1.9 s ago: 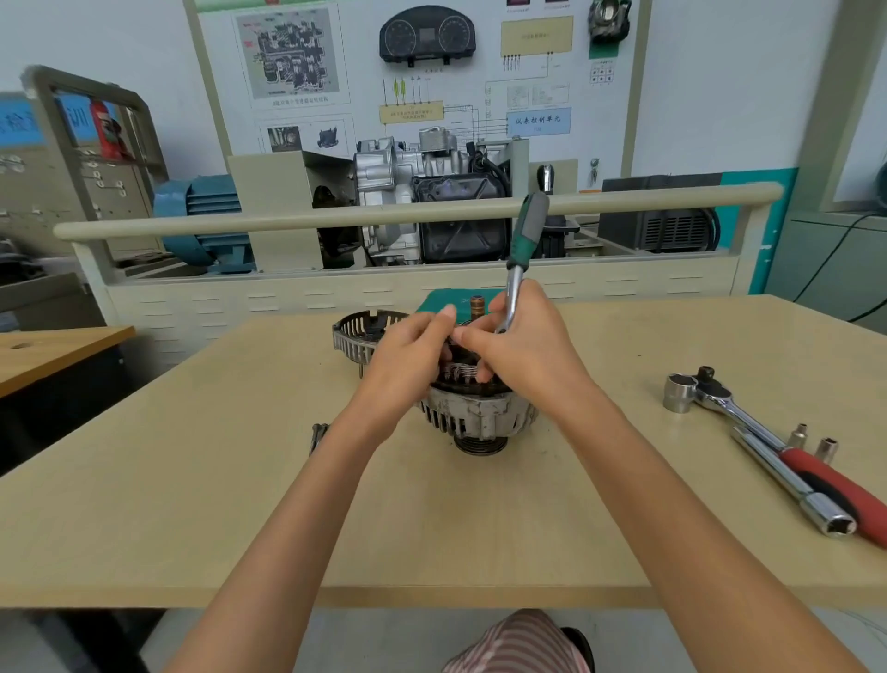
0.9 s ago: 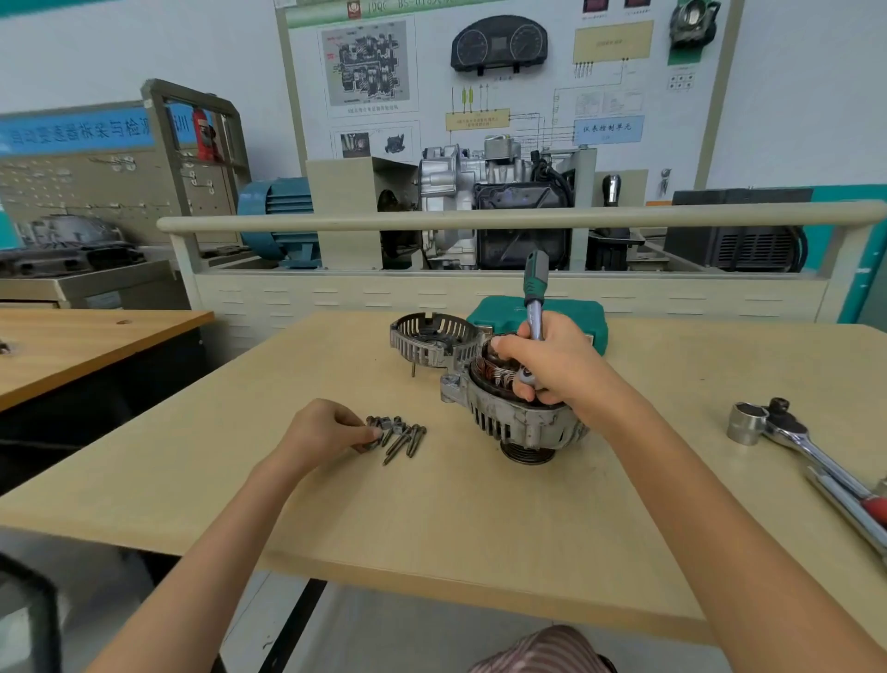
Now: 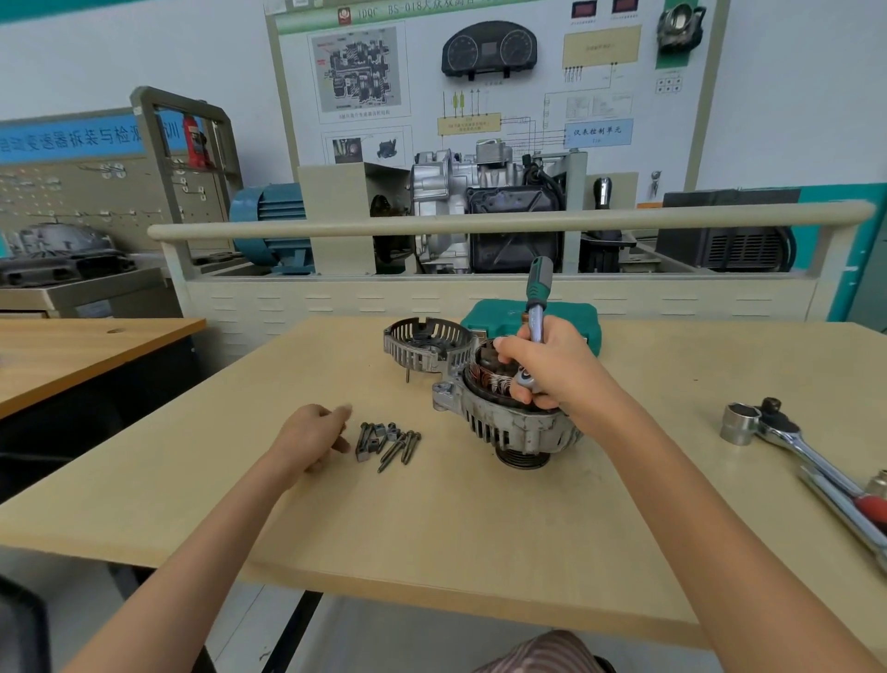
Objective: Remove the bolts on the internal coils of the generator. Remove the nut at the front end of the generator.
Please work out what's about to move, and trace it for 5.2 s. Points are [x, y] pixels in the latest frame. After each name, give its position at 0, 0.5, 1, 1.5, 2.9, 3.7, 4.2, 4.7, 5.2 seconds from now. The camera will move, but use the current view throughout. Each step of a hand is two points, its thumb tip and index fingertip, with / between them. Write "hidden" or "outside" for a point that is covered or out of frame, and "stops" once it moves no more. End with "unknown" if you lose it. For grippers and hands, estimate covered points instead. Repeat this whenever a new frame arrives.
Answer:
green-handled ratchet wrench: [535, 316] [537, 314] [590, 320] [617, 344] [654, 443] [836, 552] [847, 527] [835, 520] [822, 513]
short chrome extension bar: hidden hidden [576, 389] [599, 360] [520, 340] [746, 489] hidden hidden hidden
small chrome socket: hidden hidden [567, 417] hidden hidden hidden hidden hidden [763, 487]
left hand: [346, 407]/[343, 430] [350, 420]/[359, 420] [388, 362]/[393, 369] [594, 359]/[593, 385] [517, 335]/[525, 372] [741, 472]/[714, 484] [793, 474]/[764, 471] [772, 485]/[747, 447] [718, 452]/[729, 432]
right hand: [498, 342]/[515, 344] [502, 343]/[515, 348] [553, 312]/[575, 319] [573, 328]/[557, 330] [604, 330]/[595, 373] [782, 450]/[781, 437] [772, 448]/[791, 448] [774, 445]/[788, 454] [690, 377]/[706, 372]

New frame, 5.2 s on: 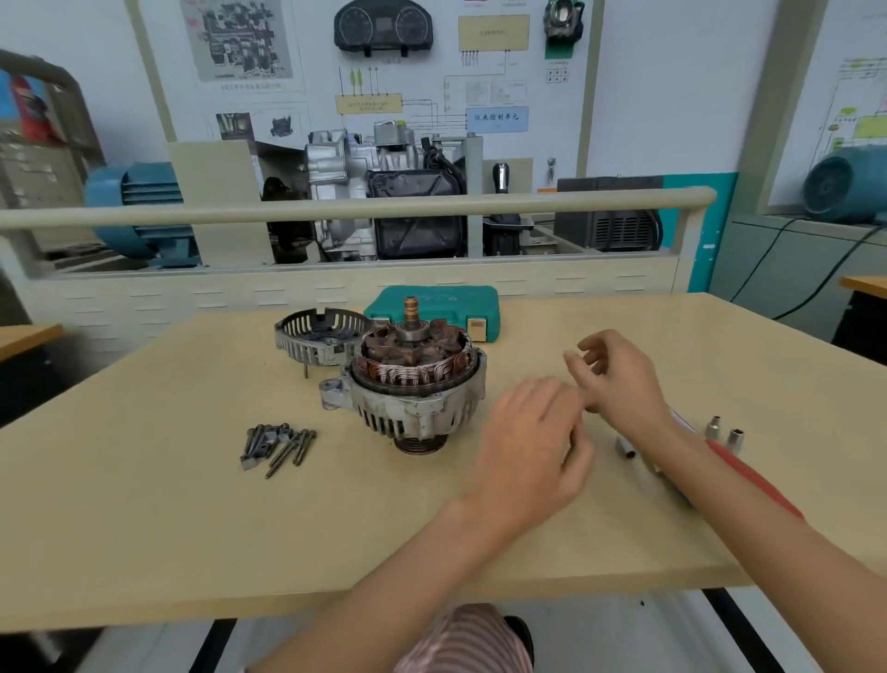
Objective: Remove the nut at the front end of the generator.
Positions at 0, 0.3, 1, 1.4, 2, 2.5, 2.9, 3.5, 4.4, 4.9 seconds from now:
left hand: [577, 418]/[587, 398] [376, 328]/[350, 290] [410, 372]/[388, 322] [406, 367]/[387, 321] [438, 375]/[367, 335] [394, 393]/[371, 333] [410, 388]/[384, 336] [402, 386]/[382, 332] [400, 383]/[383, 329] [358, 357]/[391, 368]
right hand: [564, 350]/[578, 344] [433, 376]/[448, 330] [434, 366]/[433, 326] [440, 358]/[440, 318] [447, 368]/[438, 327] [443, 385]/[438, 330] [440, 386]/[441, 332] [436, 388]/[436, 328] [438, 390]/[433, 334] [468, 344]/[423, 353]

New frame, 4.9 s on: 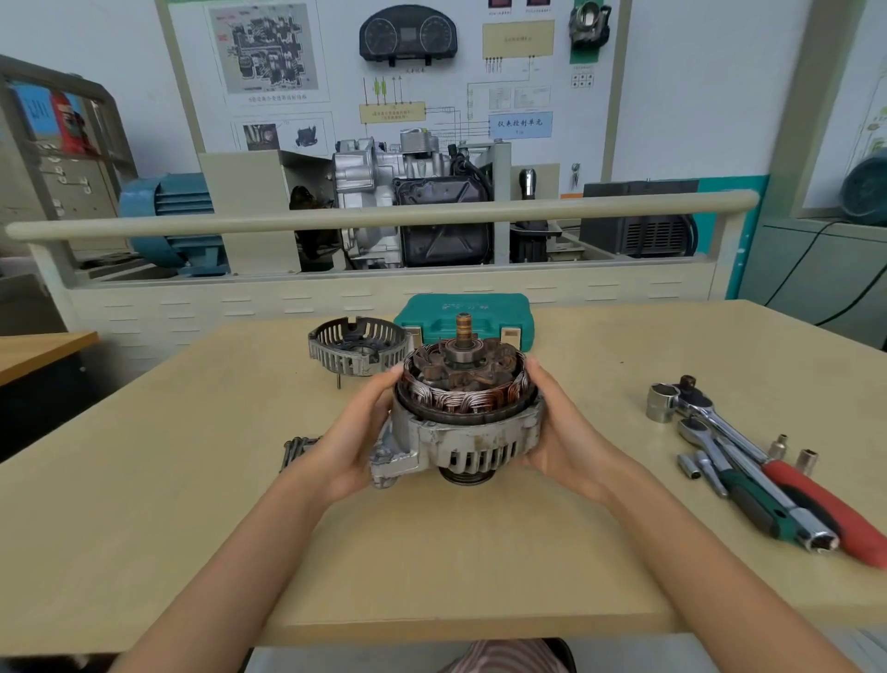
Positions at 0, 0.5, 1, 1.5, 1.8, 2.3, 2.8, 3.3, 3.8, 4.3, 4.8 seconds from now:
generator body with pulley and coils: [464, 408] [463, 409] [465, 407] [493, 397] [501, 398] [528, 401] [497, 383] [506, 385] [498, 386] stops
left hand: [404, 370]/[434, 381] [415, 368]/[421, 361] [429, 390]/[417, 360] [468, 339]/[470, 362] [446, 334]/[464, 326] [486, 333]/[504, 329] [490, 290]/[447, 320] [501, 339]/[456, 338] [707, 434]/[699, 440] [676, 457]/[666, 455] [672, 445]/[664, 443]
right hand: [520, 358]/[472, 366] [513, 370]/[494, 349] [468, 424]/[510, 351] [512, 351]/[535, 364] [500, 404]/[570, 338] [522, 452]/[564, 356] [516, 375]/[519, 335] [541, 382]/[539, 357] [774, 438]/[776, 442] [753, 454]/[765, 453] [726, 451]/[752, 455]

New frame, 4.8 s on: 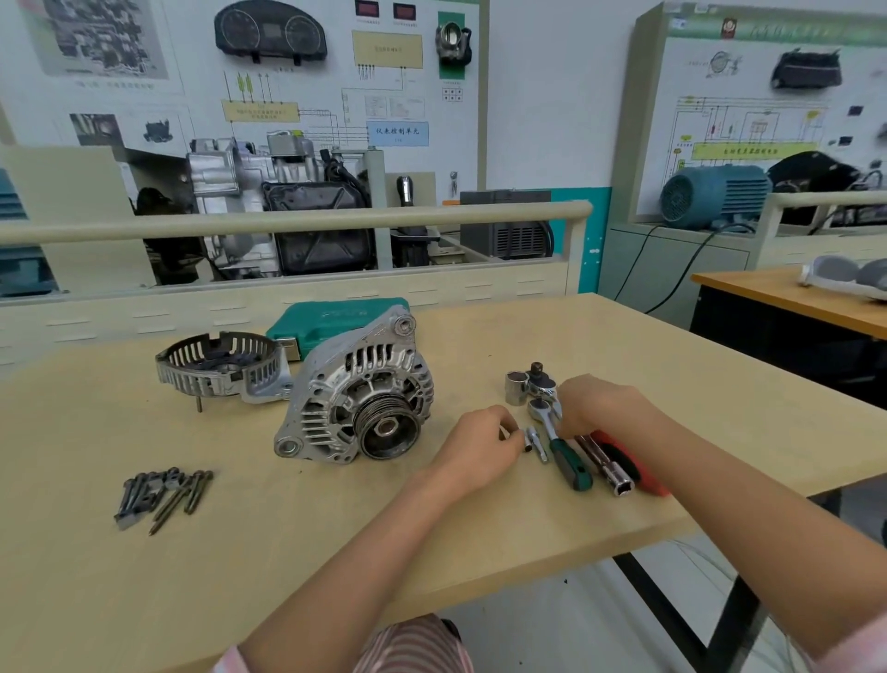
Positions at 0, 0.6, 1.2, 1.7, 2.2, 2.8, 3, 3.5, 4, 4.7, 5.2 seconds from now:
long chrome extension bar: [597, 457] [475, 399] [462, 417] [395, 445] [381, 451] [383, 462] [384, 460] [410, 516] [376, 521] [409, 511] [414, 501]
large chrome socket: [516, 387] [516, 387] [511, 383] [455, 404] [434, 409] [444, 403] [439, 408] [430, 429] [376, 446] [381, 444] [383, 440]
left hand: [518, 424]/[515, 424] [486, 384]/[496, 398] [474, 416]/[475, 431] [415, 442]/[410, 466] [398, 444]/[376, 476] [408, 446]/[387, 478] [409, 443]/[388, 477] [424, 488]/[426, 497] [394, 490]/[410, 503] [382, 470]/[413, 518] [386, 382]/[428, 416]
right hand: [561, 423]/[578, 423] [490, 335]/[511, 351] [504, 383]/[510, 375] [443, 383]/[452, 406] [420, 397]/[429, 422] [424, 398]/[435, 416] [417, 403]/[431, 429] [418, 427]/[402, 471] [403, 417]/[393, 452] [368, 443]/[370, 480] [386, 431]/[374, 467]

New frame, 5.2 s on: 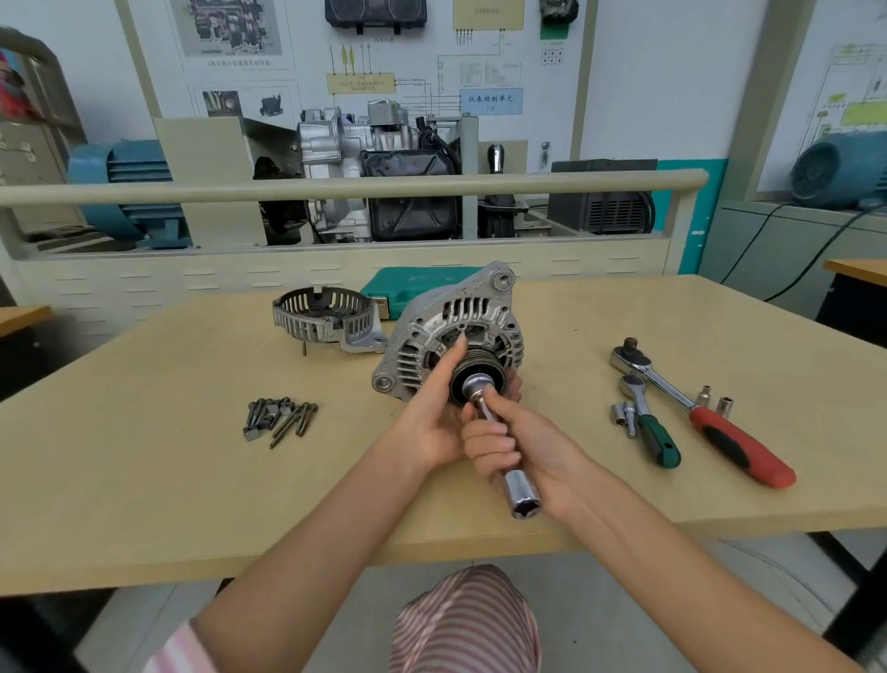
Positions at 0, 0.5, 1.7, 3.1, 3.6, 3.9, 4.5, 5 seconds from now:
long chrome extension bar: [503, 451] hidden [480, 452] [469, 459] [474, 456] stops
left hand: [481, 336]/[518, 376] [476, 341]/[514, 378] [514, 452]/[518, 477] [483, 422]/[489, 431] [471, 411]/[496, 424] [481, 416]/[493, 413] [485, 411]/[497, 412] [491, 417]/[492, 417]

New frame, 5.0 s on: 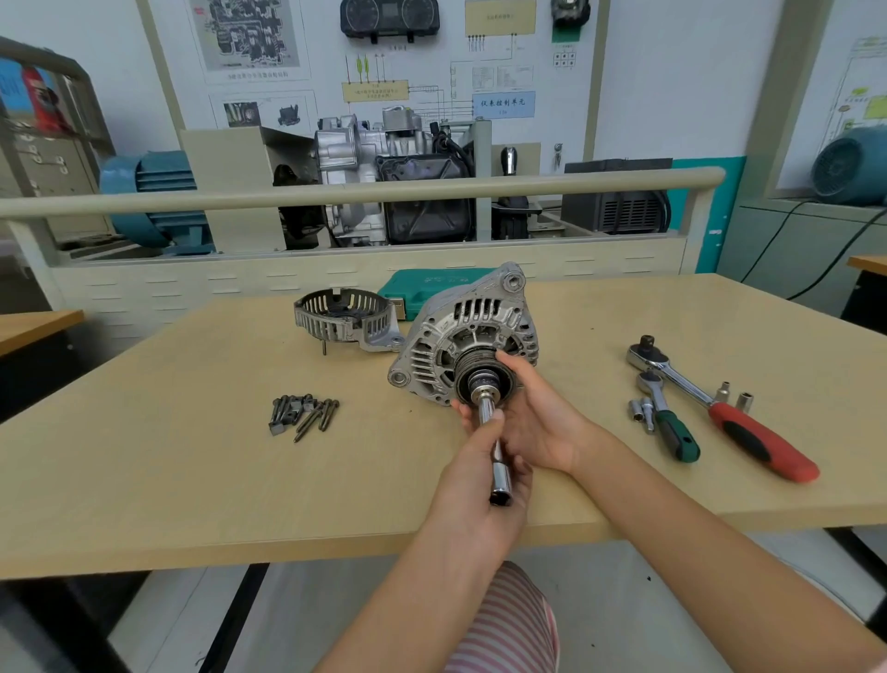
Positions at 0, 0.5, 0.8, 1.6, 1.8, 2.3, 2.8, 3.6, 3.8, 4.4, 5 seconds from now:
left hand: [509, 411]/[511, 410] [505, 403]/[518, 412] [495, 402]/[521, 406] [492, 412]/[523, 412] [517, 411]/[521, 409] [502, 403]/[514, 412] [497, 402]/[524, 412] [503, 405]/[523, 407] [501, 407]/[528, 407] [496, 391]/[534, 398] [506, 398]/[523, 410]

